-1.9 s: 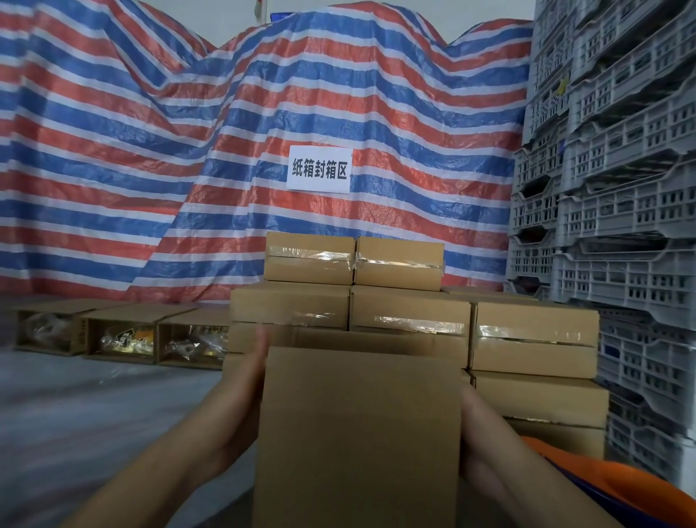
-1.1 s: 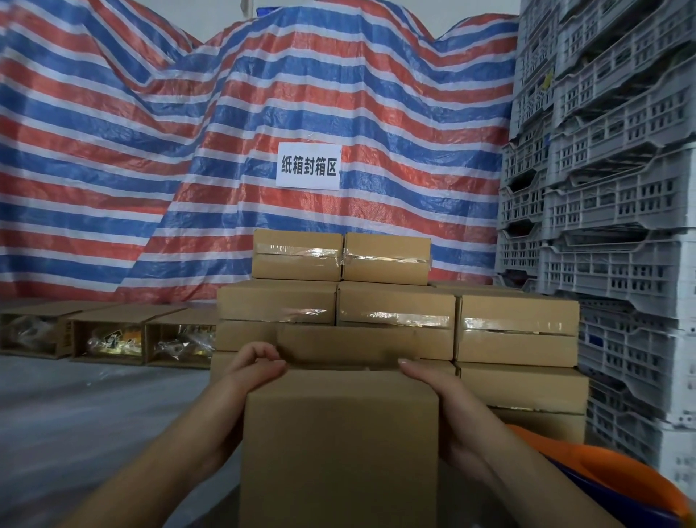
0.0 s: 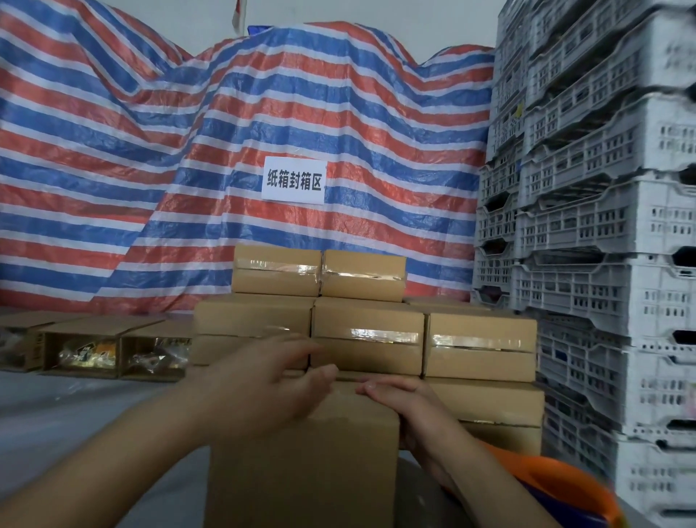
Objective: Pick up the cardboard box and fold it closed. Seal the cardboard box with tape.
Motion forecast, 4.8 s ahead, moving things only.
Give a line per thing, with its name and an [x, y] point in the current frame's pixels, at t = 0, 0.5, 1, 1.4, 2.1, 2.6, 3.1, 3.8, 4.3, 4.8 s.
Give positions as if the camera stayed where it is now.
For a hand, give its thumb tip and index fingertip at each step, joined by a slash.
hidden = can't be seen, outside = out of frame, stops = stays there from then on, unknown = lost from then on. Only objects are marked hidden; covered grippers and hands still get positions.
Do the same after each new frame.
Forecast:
brown cardboard box: [304, 457] [300, 475] [296, 478] stops
orange and blue tape dispenser: [555, 492] [555, 492] [511, 512] [488, 495] [254, 342] [256, 347] [281, 360] [240, 379] [244, 380] [256, 376]
left hand: [333, 370]/[336, 356] [356, 444]/[355, 372] [357, 420]/[348, 374] [326, 356]/[321, 342] [235, 293]/[287, 341] [263, 322]/[277, 322] [237, 339]/[242, 345] [214, 403]/[214, 407] [229, 412]/[228, 426] [247, 382]/[231, 417]
right hand: [358, 385]/[350, 380] [412, 366]/[425, 381] [462, 463]/[512, 485] [467, 443]/[520, 478] [308, 278]/[317, 302] [304, 276]/[313, 307] [311, 292]/[320, 313] [263, 323]/[280, 343] [265, 327]/[286, 345] [277, 317]/[270, 322]

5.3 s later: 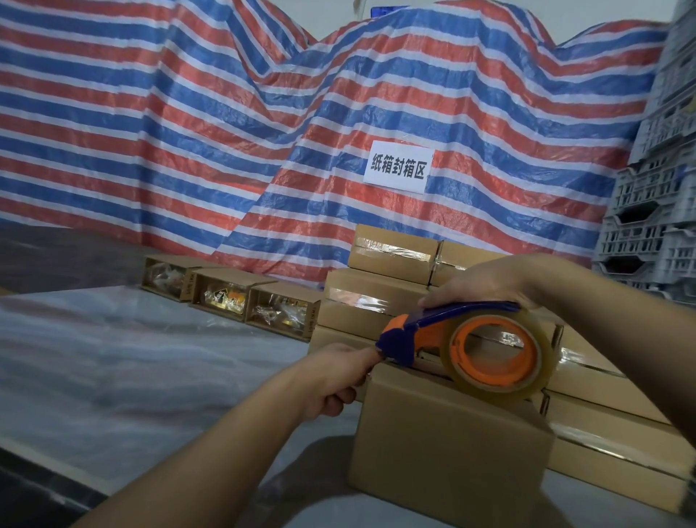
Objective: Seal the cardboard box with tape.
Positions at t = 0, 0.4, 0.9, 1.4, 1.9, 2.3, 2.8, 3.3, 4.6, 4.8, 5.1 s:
brown cardboard box: [451, 444] [451, 444] [466, 456] [470, 452] [465, 448] [462, 447] [463, 449] [463, 453] [457, 452] [457, 453] [454, 447]
orange and blue tape dispenser: [471, 346] [548, 351] [547, 367] [616, 366] [631, 398] [637, 408] [691, 414] outside outside stops
left hand: [390, 352]/[378, 370] [390, 356]/[395, 373] [458, 348]/[453, 365] [489, 414]/[445, 361] [516, 425]/[472, 345] [552, 446]/[510, 375] [544, 445]/[536, 385] [548, 446]/[530, 384] [545, 445]/[532, 383] [547, 446]/[516, 381] [560, 430]/[513, 356]
right hand: [416, 300]/[432, 325] [475, 305]/[482, 331] [468, 320]/[483, 341] [528, 319]/[548, 354] [539, 338]/[568, 368] [558, 342]/[571, 378] [575, 362]/[638, 380] [589, 374]/[607, 364] [527, 304]/[505, 305] [528, 334]/[495, 334] [553, 372]/[516, 365]

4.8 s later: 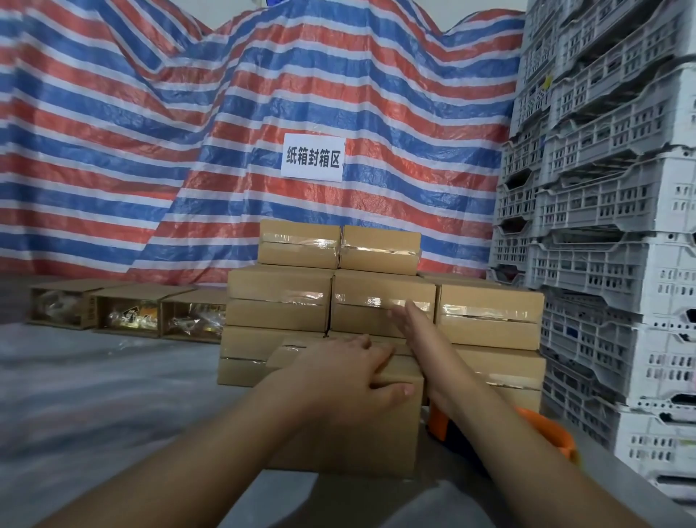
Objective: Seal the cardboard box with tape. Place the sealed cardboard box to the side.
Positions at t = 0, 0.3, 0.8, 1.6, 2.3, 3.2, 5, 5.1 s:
brown cardboard box: [344, 412] [342, 407] [341, 401] [443, 235] [477, 242] [462, 258] stops
left hand: [411, 387]/[396, 340] [416, 372]/[389, 319] [287, 364]/[294, 340] [397, 174]/[397, 198] [469, 235]/[461, 218] [414, 195]/[404, 211] [186, 280]/[189, 283] [174, 276]/[177, 278]
right hand: [399, 297]/[382, 303] [420, 326]/[401, 326] [372, 410]/[413, 348] [500, 210]/[502, 205] [497, 215]/[499, 235] [488, 191]/[490, 209] unknown

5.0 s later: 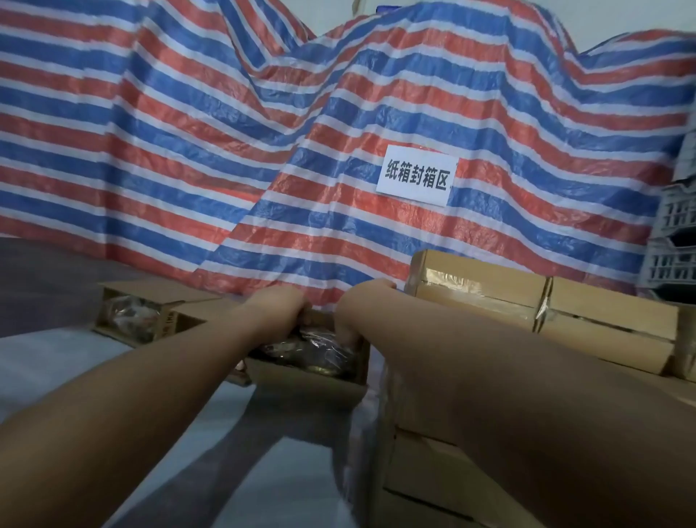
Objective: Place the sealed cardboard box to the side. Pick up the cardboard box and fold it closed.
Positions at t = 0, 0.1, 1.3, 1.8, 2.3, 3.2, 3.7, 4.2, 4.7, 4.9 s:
brown cardboard box: [310, 354] [300, 358] outside outside outside outside outside outside outside outside
left hand: [299, 317]/[301, 321] [289, 312]/[292, 315] outside [680, 463]/outside outside outside outside outside outside outside

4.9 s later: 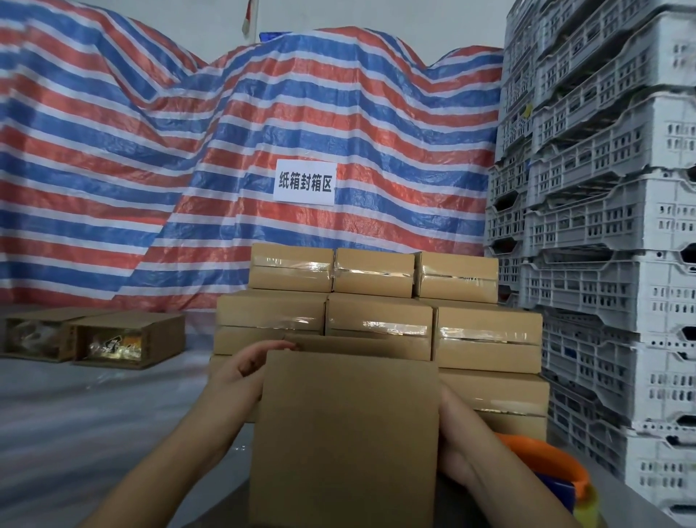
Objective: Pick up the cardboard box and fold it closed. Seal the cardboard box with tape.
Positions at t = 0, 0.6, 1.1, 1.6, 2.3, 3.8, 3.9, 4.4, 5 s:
orange and blue tape dispenser: [544, 477] [544, 477] [544, 477] [544, 477] [544, 477] [366, 319] [354, 319] [344, 325] [347, 331]
brown cardboard box: [346, 438] [351, 439] [348, 448] stops
left hand: [281, 357]/[296, 348] [293, 360]/[302, 344] [299, 371]/[290, 336] [300, 377]/[299, 361] [391, 407]/[374, 362] [301, 302]/[340, 348] [283, 295]/[330, 341] [303, 286]/[326, 323] [285, 335]/[286, 337]
right hand: [397, 380]/[381, 397] [407, 371]/[385, 389] [390, 386]/[403, 367] [400, 380]/[389, 360] [399, 380]/[390, 380] [385, 262]/[374, 289] [374, 268]/[367, 296] [364, 270]/[360, 297] [354, 280]/[361, 307]

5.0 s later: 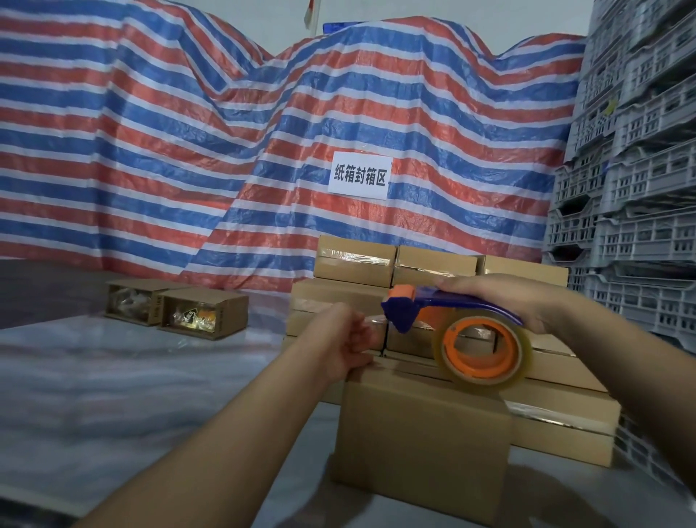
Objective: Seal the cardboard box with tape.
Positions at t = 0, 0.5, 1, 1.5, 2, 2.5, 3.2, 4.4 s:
orange and blue tape dispenser: [462, 333] [445, 344] [437, 347] [435, 347] [438, 345] [528, 365] [599, 373] [626, 415]
left hand: [362, 326]/[369, 329] [334, 350]/[339, 356] [343, 374]/[342, 382] [334, 349]/[340, 366] [365, 355]/[355, 377] [363, 365]/[354, 376] [447, 403]/[429, 363] [519, 441]/[501, 378]
right hand: [435, 282]/[433, 307] [399, 294]/[415, 323] [388, 304]/[406, 325] [390, 305]/[399, 322] [392, 306]/[405, 328] [461, 328]/[489, 348] [528, 331]/[543, 363] [549, 398]/[576, 378]

